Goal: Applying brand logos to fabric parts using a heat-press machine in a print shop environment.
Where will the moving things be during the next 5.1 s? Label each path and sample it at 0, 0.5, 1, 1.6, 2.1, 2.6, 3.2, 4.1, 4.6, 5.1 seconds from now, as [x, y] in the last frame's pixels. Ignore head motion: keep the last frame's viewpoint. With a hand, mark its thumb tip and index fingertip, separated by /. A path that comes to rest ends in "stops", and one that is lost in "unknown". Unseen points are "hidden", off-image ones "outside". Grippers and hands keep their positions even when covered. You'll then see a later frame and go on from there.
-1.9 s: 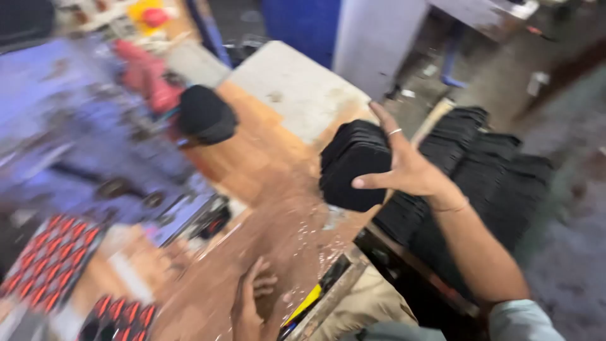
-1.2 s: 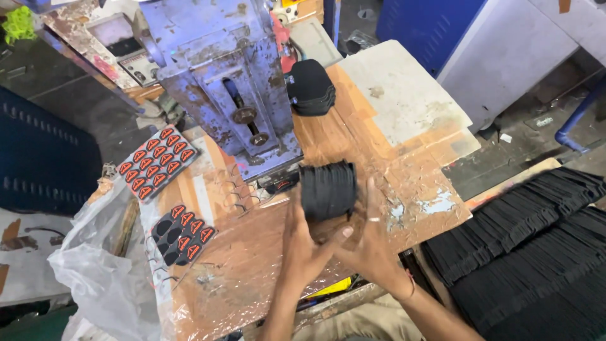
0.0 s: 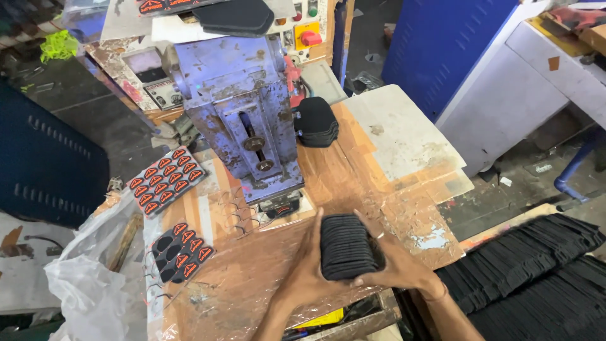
stack of black fabric pieces: [348, 246] [372, 137] [356, 146] stops
clear sheet of orange logos: [176, 258] [176, 258] [176, 258] [252, 285] [268, 276] [357, 252] [354, 226] [362, 224] stops
clear sheet of orange logos: [239, 212] [239, 212] [239, 212] [239, 212] [239, 212] [239, 212] [239, 212] [266, 230] [168, 261] [172, 265]
black fabric piece: [177, 254] [177, 254] [177, 254] [254, 281] [269, 261] [283, 271] [170, 275] hidden hidden hidden
black fabric piece: [280, 207] [280, 207] [280, 207] [280, 207] [280, 207] [280, 207] [280, 207] [278, 225] [189, 248] [188, 249]
black fabric piece: hidden hidden hidden hidden hidden hidden hidden hidden [324, 204] [272, 211]
left hand: [356, 285]/[313, 207] outside/[418, 326] [175, 243]/[132, 224] [256, 283]/[239, 259] [259, 234]/[267, 253] [274, 269]/[272, 251] [201, 274]/[199, 254] [254, 241]/[264, 217] [175, 285]/[173, 256] [278, 235]/[266, 206]
right hand: [354, 286]/[356, 210] [377, 126]/[384, 136] [357, 253]/[354, 240] [282, 275]/[275, 252] [293, 261]/[285, 252] [391, 235]/[388, 228] [400, 216]/[401, 214] [370, 164]/[373, 137] [354, 232]/[343, 227] [292, 244]/[288, 206]

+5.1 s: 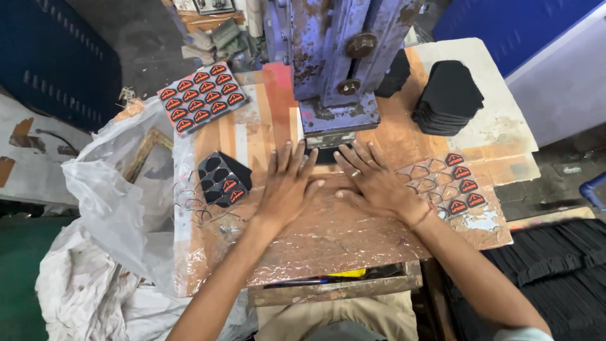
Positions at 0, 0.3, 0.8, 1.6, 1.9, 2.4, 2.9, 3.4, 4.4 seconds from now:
clear sheet of orange logos: [441, 186] [441, 186] [441, 186] [286, 179] [301, 138] [296, 133] [295, 136] [289, 130] [289, 130]
clear sheet of orange logos: [205, 192] [205, 192] [205, 192] [205, 192] [205, 192] [205, 192] [205, 192] [205, 192] [289, 231]
black fabric piece: [225, 178] [225, 178] [225, 178] [225, 178] [225, 178] [225, 178] [225, 178] [225, 178] [293, 212]
left hand: [321, 183]/[313, 149] [322, 184]/[312, 154] [321, 187]/[312, 159] [322, 191]/[314, 159] [322, 191]/[311, 157] [324, 190]/[310, 154] [325, 190]/[310, 153] [314, 190]/[305, 162] [286, 191]/[284, 199]
right hand: [338, 195]/[340, 154] [342, 191]/[341, 154] [396, 194]/[405, 173] [324, 176]/[318, 168] [356, 148]/[358, 139] [355, 153]/[356, 148] [355, 153]/[356, 143] [363, 159]/[359, 152] [313, 231]/[312, 224]

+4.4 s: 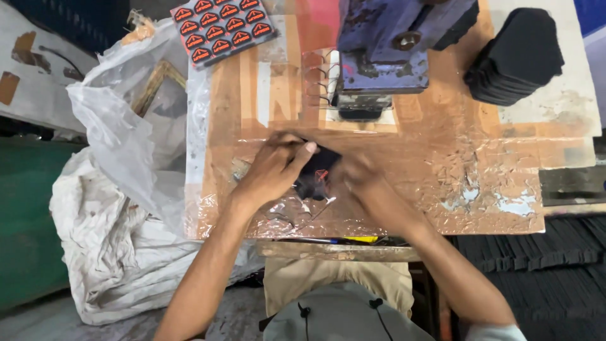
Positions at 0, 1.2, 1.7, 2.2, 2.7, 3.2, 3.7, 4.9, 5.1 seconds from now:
clear sheet of orange logos: [320, 79] [329, 77] [327, 158] [230, 127] stops
clear sheet of orange logos: [308, 192] [487, 169] [490, 174] [490, 174] [490, 174] [490, 174] [369, 145] [326, 96] [322, 96]
black fabric piece: [360, 112] [360, 112] [337, 174] [240, 134] stops
black fabric piece: hidden hidden hidden [367, 132] [367, 112] stops
left hand: [311, 149]/[306, 156] [336, 118]/[342, 100] [296, 191]/[313, 171] [302, 174]/[295, 136] [349, 149]/[344, 111] [346, 148]/[341, 114] [347, 154]/[340, 119] [358, 158]/[347, 111] [358, 161]/[348, 111]
right hand: [335, 196]/[334, 188] [536, 173]/[544, 164] [531, 87]/[541, 72] [361, 203]/[376, 156] [377, 152]/[385, 109] [493, 188]/[552, 170] [399, 162]/[391, 141] [379, 115]/[393, 101] [385, 132]/[390, 122]

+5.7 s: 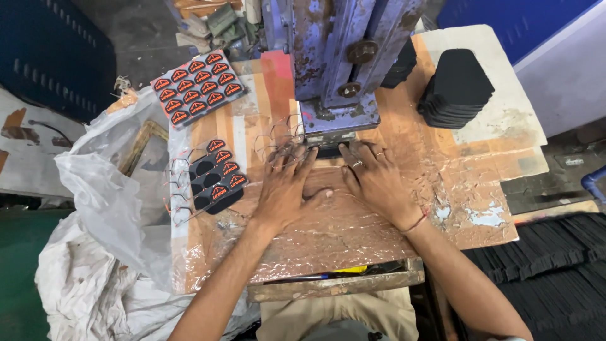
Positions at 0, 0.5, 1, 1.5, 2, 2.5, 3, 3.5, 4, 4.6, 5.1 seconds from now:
clear sheet of orange logos: [205, 180] [205, 180] [205, 180] [200, 225] [301, 218] [428, 240] [406, 188] [450, 189] stops
clear sheet of orange logos: [289, 139] [292, 137] [286, 140] [286, 140] [286, 140] [286, 140] [286, 140] [294, 139] [267, 194] [202, 184] [202, 184]
black fabric piece: [216, 185] [216, 185] [216, 185] [199, 235] [311, 208] [314, 205] [141, 190] hidden hidden hidden hidden
black fabric piece: [329, 152] [329, 152] [329, 152] [329, 152] [329, 152] [329, 152] [329, 152] [338, 145] [303, 198] [227, 180] [227, 180]
left hand: [330, 193]/[313, 147] [333, 193]/[316, 148] [311, 185]/[306, 153] [200, 215]/[185, 203] [313, 194]/[302, 195] [323, 208]/[313, 182] [136, 205]/[101, 200] [323, 165]/[331, 151] [289, 238]/[300, 221] [308, 190]/[291, 153] [323, 184]/[314, 154]
right hand: [344, 170]/[344, 145] [346, 171]/[346, 144] [359, 181]/[357, 158] [365, 231]/[361, 201] [327, 194]/[323, 183] [421, 245]/[411, 239] [444, 196]/[443, 184] [494, 194]/[503, 182] [463, 114]/[469, 93] [340, 212]/[344, 168] [345, 189]/[345, 151]

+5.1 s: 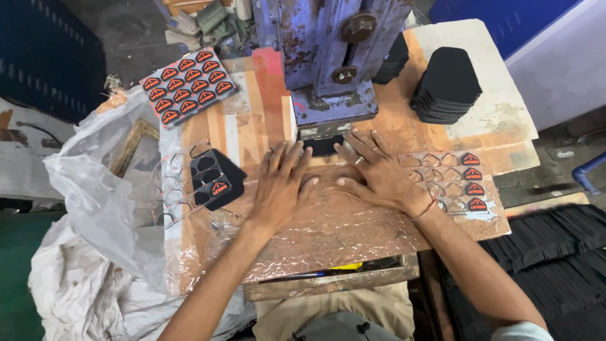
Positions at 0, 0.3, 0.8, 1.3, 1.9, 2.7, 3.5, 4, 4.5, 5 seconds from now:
clear sheet of orange logos: [443, 185] [443, 185] [417, 210] [301, 163] [299, 159] stops
clear sheet of orange logos: [193, 185] [193, 185] [193, 185] [193, 185] [193, 185] [201, 188] [284, 223] [443, 202] [353, 232] [170, 288]
black fabric piece: [218, 179] [218, 179] [218, 179] [218, 179] [218, 179] [216, 181] [282, 206] [259, 194] hidden hidden
left hand: [317, 180]/[307, 149] [316, 181]/[308, 151] [315, 183]/[306, 152] [309, 181]/[307, 150] [308, 180]/[306, 147] [218, 157]/[202, 132] [267, 180]/[276, 195] [287, 221]/[287, 209] [332, 276]/[314, 213] [157, 303]/[117, 301]
right hand: [339, 184]/[338, 145] [359, 182]/[368, 167] [451, 214]/[442, 205] [337, 167]/[337, 141] [335, 163]/[336, 139] [362, 205]/[358, 194] [305, 221]/[305, 214] [444, 191]/[441, 184] [338, 247]/[332, 242] [375, 201]/[376, 197]

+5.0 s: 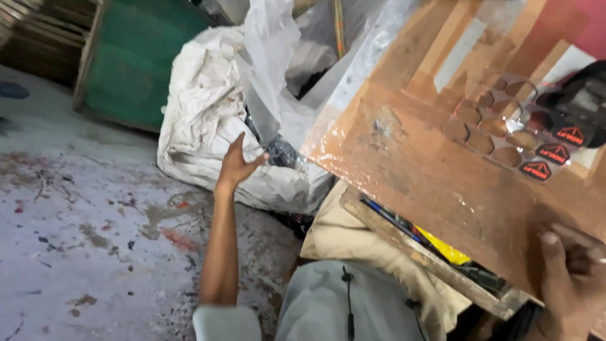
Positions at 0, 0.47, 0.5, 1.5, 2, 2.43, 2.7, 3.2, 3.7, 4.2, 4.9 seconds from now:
clear sheet of orange logos: [511, 128] [511, 128] [511, 128] [394, 135] [394, 118] stops
black fabric piece: [571, 112] [571, 112] [571, 112] [437, 92] [464, 83] stops
black fabric piece: hidden hidden hidden [544, 192] [578, 140] [576, 139] [578, 131] stops
clear sheet of orange logos: outside outside outside outside outside outside outside [471, 36] [567, 247] [589, 166] [593, 168]
left hand: [265, 157]/[241, 133] [557, 118]/[583, 28] [583, 125]/outside [417, 118]/[419, 59] [523, 165]/[554, 123] [520, 174]/[547, 128] [519, 161]/[542, 118] [445, 60]/[457, 57] [518, 173]/[549, 127] [523, 153]/[548, 124] [526, 168]/[560, 128]
right hand: [547, 239]/[551, 237] [551, 244]/[557, 233] [552, 245]/[559, 233] [486, 254]/[533, 224] [549, 190]/[601, 151] [554, 184]/[595, 150] [556, 194]/[597, 159] [553, 249]/[581, 229] [598, 267]/outside outside outside

